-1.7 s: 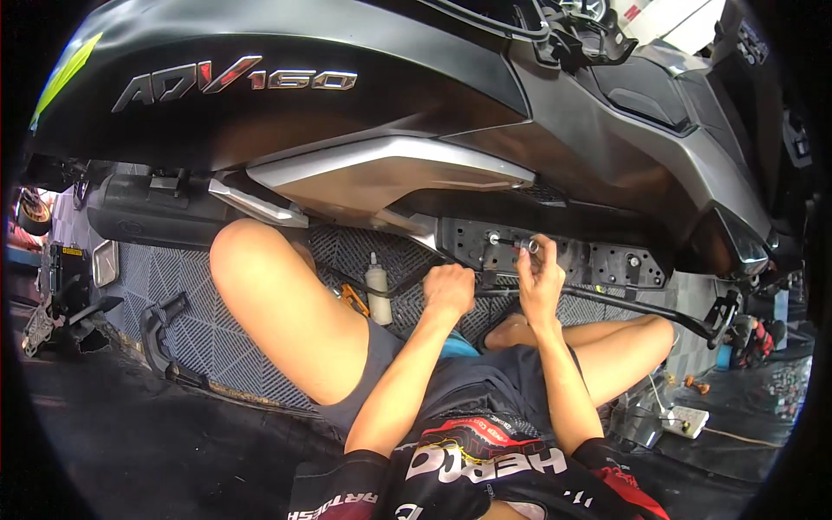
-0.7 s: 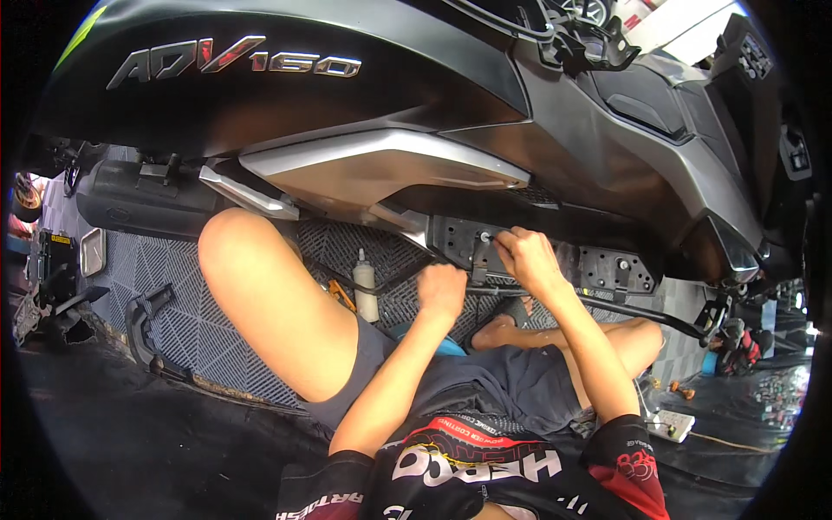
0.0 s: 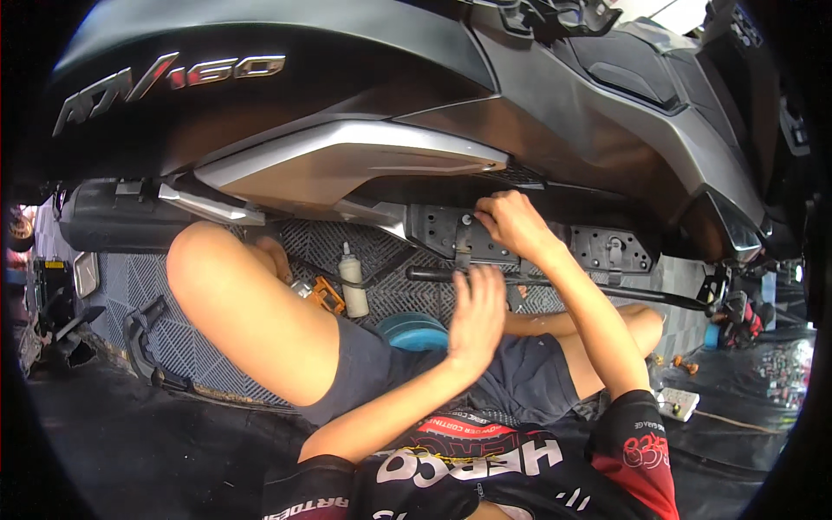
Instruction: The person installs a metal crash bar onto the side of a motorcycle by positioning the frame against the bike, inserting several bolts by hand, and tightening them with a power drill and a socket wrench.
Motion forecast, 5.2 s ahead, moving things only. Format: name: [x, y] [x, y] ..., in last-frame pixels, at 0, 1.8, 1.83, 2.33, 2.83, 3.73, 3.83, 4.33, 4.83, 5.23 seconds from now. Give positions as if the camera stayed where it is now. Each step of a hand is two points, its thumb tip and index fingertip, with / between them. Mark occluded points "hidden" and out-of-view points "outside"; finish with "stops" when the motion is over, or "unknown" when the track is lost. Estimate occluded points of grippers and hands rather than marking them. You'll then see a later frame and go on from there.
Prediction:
black metal crash bar: [603, 289] [609, 286] [608, 288] [614, 290] [624, 291] [614, 289] [621, 295] [619, 291] [612, 287] [611, 284]
long hex bit socket: [477, 217] [480, 217] [482, 219] [477, 220] [478, 219] [478, 220] [488, 220] [483, 218] [520, 219] [579, 260]
left hand: [495, 297]/[490, 266] [531, 272]/[528, 268] [535, 273]/[532, 270] [531, 284]/[532, 269] [531, 285]/[533, 272] [534, 273]/[533, 268] [544, 270]/[543, 265] [531, 280]/[529, 281] [521, 280]/[521, 274] [508, 283]/[505, 277]
right hand: [479, 212]/[480, 206] [482, 217]/[495, 204] [490, 219]/[503, 208] [481, 226]/[499, 209] [481, 224]/[499, 208] [477, 223]/[495, 207] [484, 223]/[503, 209] [490, 219]/[509, 207] [516, 221]/[525, 210] [575, 271]/[569, 267]

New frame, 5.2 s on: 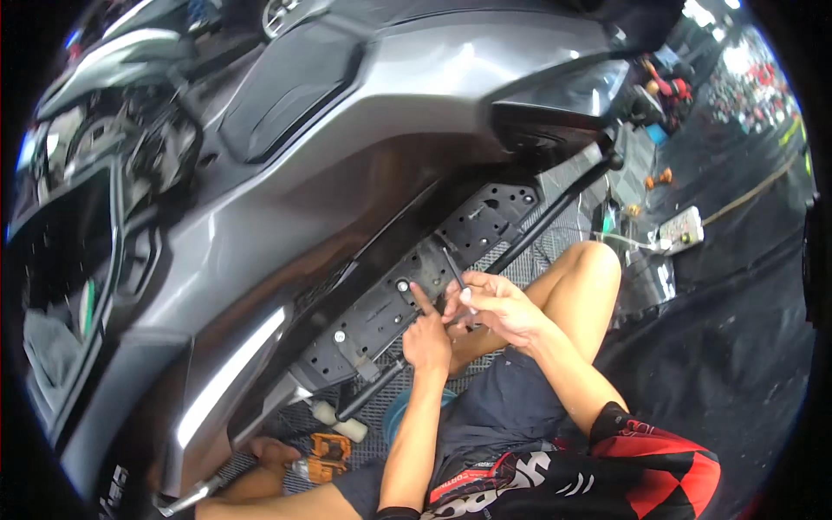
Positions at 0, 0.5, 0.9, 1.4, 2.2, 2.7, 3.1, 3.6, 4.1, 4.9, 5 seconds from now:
black metal crash bar: [523, 243] [523, 243] [523, 243] [541, 218] [540, 218] [538, 222] [540, 220] [568, 207] [553, 214] [571, 204] [571, 205]
long hex bit socket: [458, 276] [466, 300] [427, 265] [432, 244] [431, 242] [427, 244] [448, 229] stops
silver bolt: [491, 203] [491, 203] [491, 203] [491, 203] [462, 215] [443, 222] hidden hidden hidden hidden [449, 220]
left hand: [436, 322]/[431, 318] [468, 321]/[443, 279] [433, 265]/[423, 258] [437, 242]/[430, 242] [437, 238]/[435, 239] [436, 245]/[433, 251] [461, 225]/[447, 216] [463, 221]/[454, 219] [461, 219]/[450, 218] [445, 230]/[435, 218] [446, 231]/[440, 219]
right hand: [461, 291]/[454, 289] [470, 291]/[464, 297] [564, 223]/[583, 223] [572, 189]/[577, 185] [549, 190]/[567, 173] [547, 205]/[571, 194] [511, 216]/[517, 204] [529, 213]/[532, 210] [522, 221]/[516, 222] [530, 216]/[521, 210] [529, 216]/[521, 210]

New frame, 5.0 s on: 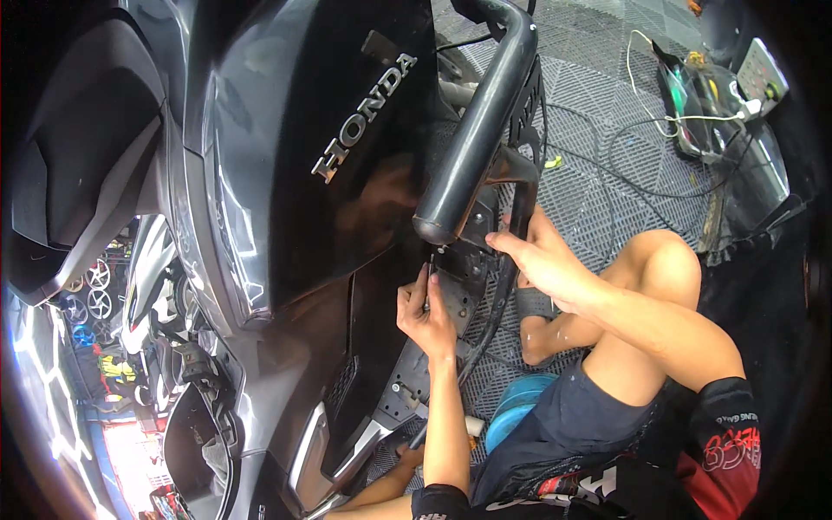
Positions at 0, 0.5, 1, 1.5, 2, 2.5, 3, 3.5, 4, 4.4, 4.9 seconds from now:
left hand: [433, 275]/[422, 263] [435, 272]/[426, 259] [427, 269]/[427, 264] [452, 269]/[443, 220] [417, 269]/[424, 286] [427, 272]/[419, 266] [446, 256]/[432, 260] [445, 251]/[430, 253] [438, 255]/[428, 257] [422, 270]/[411, 263] [434, 275]/[433, 258]
right hand: [493, 235]/[500, 210] [493, 237]/[501, 211] [502, 239]/[544, 243] [459, 246]/[433, 244] [447, 241]/[432, 239] [444, 238]/[437, 241] [459, 211]/[438, 214] [457, 210]/[440, 208] [467, 206]/[449, 210] [440, 235]/[421, 236] [460, 237]/[439, 245]

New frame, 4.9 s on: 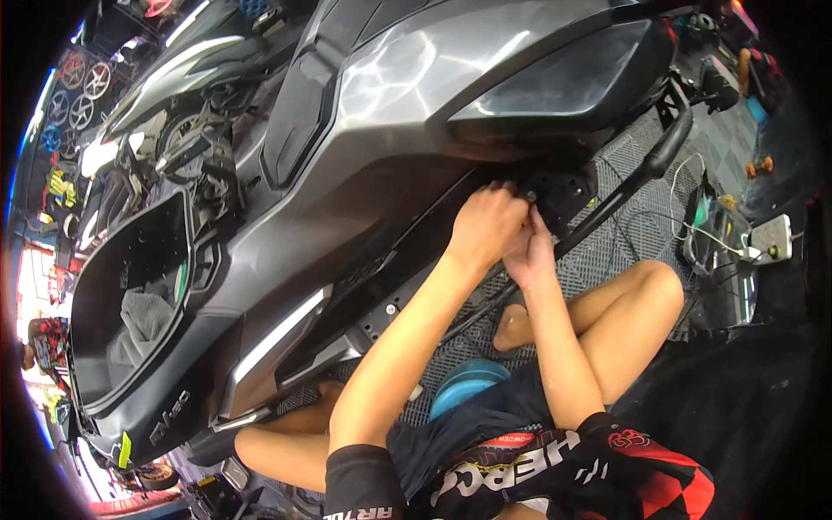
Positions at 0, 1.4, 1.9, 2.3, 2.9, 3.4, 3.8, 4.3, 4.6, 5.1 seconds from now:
long hex bit socket: hidden [255, 478] [297, 435] [308, 412] [383, 376] [409, 306] [410, 299] [402, 288] [389, 298] [386, 303]
orange cordless impact driver: hidden [364, 413] [425, 413] [468, 400] [509, 387] [500, 295] [495, 262] [453, 229] [436, 225] [440, 222]
left hand: [519, 214]/[522, 202] [250, 485]/[251, 472] [272, 428]/[282, 420] [301, 397]/[329, 410] [372, 374]/[397, 382] [411, 294]/[434, 289] [404, 284]/[441, 266] [384, 289]/[419, 253] [399, 297]/[436, 277] [398, 289]/[363, 273]
right hand: [535, 202]/[514, 198] [370, 430]/[348, 407] [399, 448]/[366, 434] [437, 435]/[411, 412] [469, 419]/[444, 401] [476, 341]/[474, 339] [461, 317]/[463, 314] [432, 280]/[423, 260] [420, 271]/[400, 251] [439, 264]/[409, 245]

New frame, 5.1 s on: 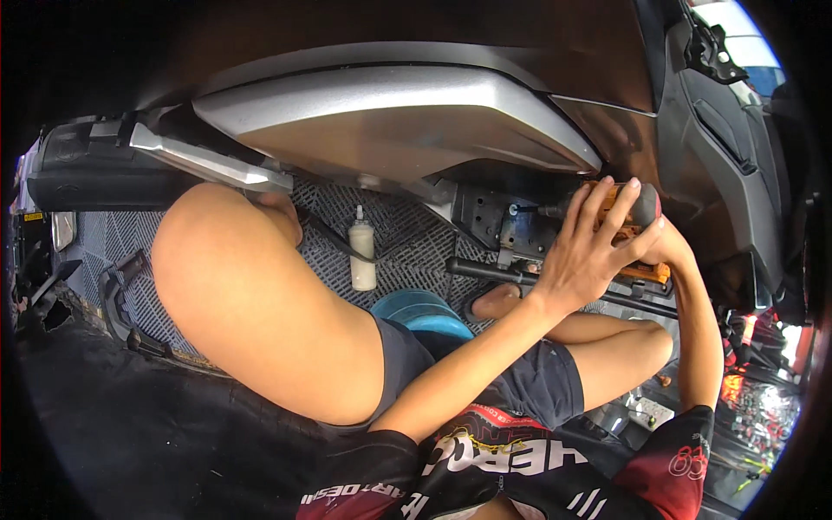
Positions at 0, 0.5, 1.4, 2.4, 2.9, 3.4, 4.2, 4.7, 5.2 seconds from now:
long hex bit socket: [539, 211] [540, 210] hidden [591, 250] [581, 245] [581, 242] [597, 235] [585, 234] [588, 235]
orange cordless impact driver: [621, 211] [627, 214] [546, 196] [633, 291] [626, 290] [630, 286] [643, 241] [633, 239] [652, 241]
left hand: [621, 237]/[662, 219] [618, 234]/[659, 225] [514, 213]/[509, 204] [592, 273]/[601, 246] [590, 274]/[593, 243] [592, 274]/[594, 241] [599, 274]/[596, 230] [668, 269]/[685, 228] [658, 258]/[681, 237]
right hand: [615, 240]/[605, 200] [612, 241]/[606, 198] [581, 237]/[584, 217] [614, 311]/[616, 297] [605, 305]/[606, 300] [607, 301]/[608, 301] [635, 272]/[631, 261] [633, 262]/[636, 222] [637, 262]/[639, 256]

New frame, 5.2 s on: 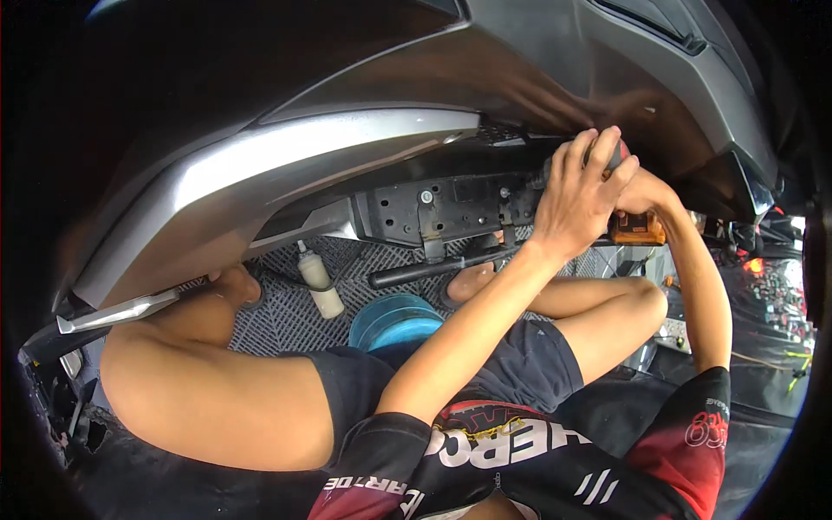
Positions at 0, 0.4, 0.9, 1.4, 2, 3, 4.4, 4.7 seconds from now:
long hex bit socket: [528, 187] hidden hidden hidden hidden [628, 208] [560, 175] [565, 175]
orange cordless impact driver: [605, 169] [603, 165] [606, 178] [606, 170] [579, 172] [596, 294] [536, 195] [545, 195]
left hand: [616, 188]/[635, 157] [618, 177]/[632, 150] [624, 189]/[638, 170] [616, 185]/[629, 163] [539, 183]/[536, 173] [582, 337]/[595, 266] [542, 225]/[540, 204] [541, 224]/[539, 202]
right hand: [598, 195]/[599, 187] [595, 189]/[605, 192] [591, 203]/[593, 205] [586, 199]/[594, 209] [577, 203]/[579, 208] [563, 339]/[594, 274] [580, 163]/[548, 168] [591, 165]/[558, 168]

